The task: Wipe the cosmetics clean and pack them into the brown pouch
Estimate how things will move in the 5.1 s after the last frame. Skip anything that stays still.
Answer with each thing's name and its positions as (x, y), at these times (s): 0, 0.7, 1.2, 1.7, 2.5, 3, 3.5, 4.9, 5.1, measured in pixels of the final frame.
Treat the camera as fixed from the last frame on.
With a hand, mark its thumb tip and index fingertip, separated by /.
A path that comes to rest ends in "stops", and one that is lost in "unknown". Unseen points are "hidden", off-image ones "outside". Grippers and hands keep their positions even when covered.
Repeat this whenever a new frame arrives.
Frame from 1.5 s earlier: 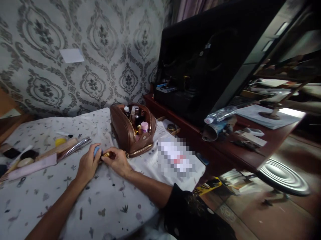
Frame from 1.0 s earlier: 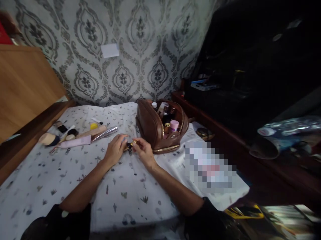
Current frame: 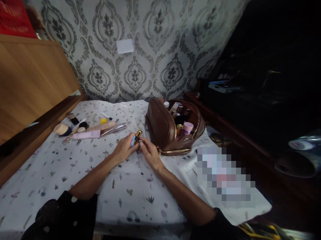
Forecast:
left hand: (140, 143)/(136, 141) (138, 139)/(134, 143) (128, 130)/(132, 129) (132, 133)/(133, 135) stops
right hand: (139, 142)/(137, 138) (133, 149)/(137, 141) (134, 148)/(134, 142) (135, 146)/(135, 143) (135, 147)/(137, 142) (136, 145)/(138, 144) (138, 148)/(141, 143) (140, 143)/(141, 145) (139, 142)/(141, 144)

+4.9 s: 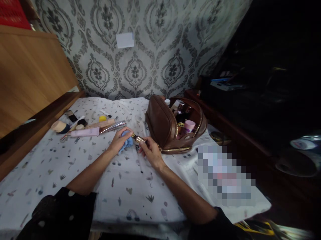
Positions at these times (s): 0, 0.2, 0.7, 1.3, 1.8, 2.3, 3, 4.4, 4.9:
blue wiping cloth: (127, 142) (127, 142) (127, 142) (126, 142) (127, 142) (130, 146) (142, 146) (162, 134) (163, 134)
small gold-capped bottle: (138, 139) (138, 139) (138, 138) (138, 138) (138, 139) (139, 136) (158, 139) (181, 112) (181, 112)
left hand: (133, 132)/(132, 134) (133, 132)/(133, 133) (134, 134)/(134, 133) (134, 133)/(134, 133) (134, 133)/(133, 133) (139, 138)/(141, 136) (154, 145)/(157, 139) (166, 131)/(179, 120) (165, 132)/(178, 121)
right hand: (139, 140)/(141, 142) (139, 140)/(140, 142) (140, 139)/(141, 142) (142, 136)/(142, 146) (143, 136)/(141, 147) (138, 142)/(140, 141) (153, 139)/(148, 137) (183, 112)/(179, 112) (182, 114)/(179, 112)

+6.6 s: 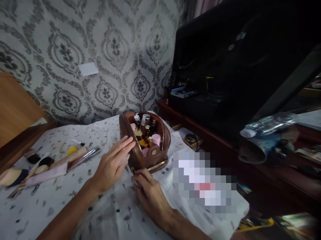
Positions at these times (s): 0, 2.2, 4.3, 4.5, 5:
blue wiping cloth: (122, 161) hidden (45, 170) (70, 179) (86, 177)
foundation bottle with black cap: (32, 157) (32, 157) hidden hidden (111, 169)
pink tube with silver cap: (44, 176) (37, 199) (47, 191) stops
left hand: (126, 156)/(136, 143) (70, 162)/(75, 157) (46, 158)/(53, 155) (71, 168)/(79, 162) (86, 165)/(91, 161)
right hand: (138, 186)/(129, 181) (95, 191)/(94, 195) (100, 193)/(94, 192) (98, 192)/(94, 178) (111, 177)/(106, 166)

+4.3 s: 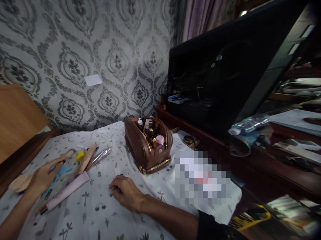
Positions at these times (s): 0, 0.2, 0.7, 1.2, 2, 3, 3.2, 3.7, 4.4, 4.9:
blue wiping cloth: (60, 173) (86, 180) (101, 176) (117, 166) (106, 171) (112, 169) (120, 169) (113, 178) (112, 180) (115, 178)
foundation bottle with black cap: hidden hidden (116, 174) (118, 180) (117, 175) (123, 169) (128, 173) (124, 169) (123, 170) (128, 173)
left hand: (62, 162)/(66, 159) (88, 169)/(92, 164) (102, 165)/(104, 162) (119, 168)/(119, 161) (110, 162)/(111, 159) (110, 165)/(110, 156) (120, 171)/(121, 163) (113, 165)/(113, 169) (112, 166)/(114, 174) (116, 174)/(120, 167)
right hand: (113, 192)/(108, 191) (113, 190)/(107, 178) (122, 177)/(117, 167) (113, 191)/(115, 170) (119, 174)/(117, 169) (117, 174)/(120, 168) (118, 177)/(119, 171) (115, 174)/(120, 170) (111, 181)/(115, 172) (115, 182)/(119, 174)

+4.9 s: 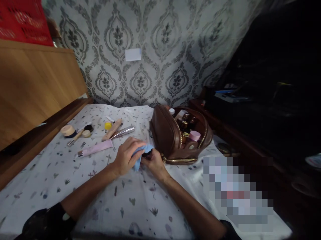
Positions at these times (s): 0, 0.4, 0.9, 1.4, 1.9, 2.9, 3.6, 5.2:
blue wiping cloth: (141, 154) (141, 156) (129, 160) (134, 156) (133, 151) (134, 161) (132, 160) (172, 138)
foundation bottle with black cap: (147, 155) (146, 154) (145, 148) (145, 147) (143, 146) (145, 146) (144, 149) (222, 125)
left hand: (143, 151)/(147, 147) (141, 147)/(147, 146) (135, 147)/(135, 152) (137, 143)/(142, 144) (135, 140)/(139, 138) (136, 150)/(136, 152) (133, 151)/(135, 152) (165, 136)/(181, 141)
right hand: (137, 157)/(141, 152) (138, 158)/(140, 153) (139, 152)/(144, 145) (139, 151)/(144, 148) (140, 151)/(142, 150) (138, 154)/(142, 147) (137, 154)/(141, 150) (215, 129)/(222, 115)

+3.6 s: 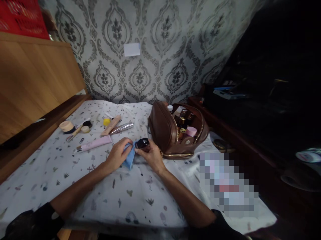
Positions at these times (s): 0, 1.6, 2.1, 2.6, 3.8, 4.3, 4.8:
blue wiping cloth: (130, 155) (169, 133) (167, 135) (170, 137) (171, 139) stops
foundation bottle with black cap: (142, 144) (217, 120) (196, 125) (185, 132) (166, 104) hidden hidden
brown leather pouch: (177, 129) (184, 129) (183, 127) (186, 128) (184, 130) stops
left hand: (131, 145)/(133, 146) (162, 131)/(178, 136) (166, 143)/(178, 137) (163, 138)/(178, 135) (164, 134)/(175, 134) stops
right hand: (135, 149)/(139, 145) (211, 123)/(217, 110) (190, 130)/(188, 114) (185, 138)/(178, 131) (168, 110)/(164, 103) unknown

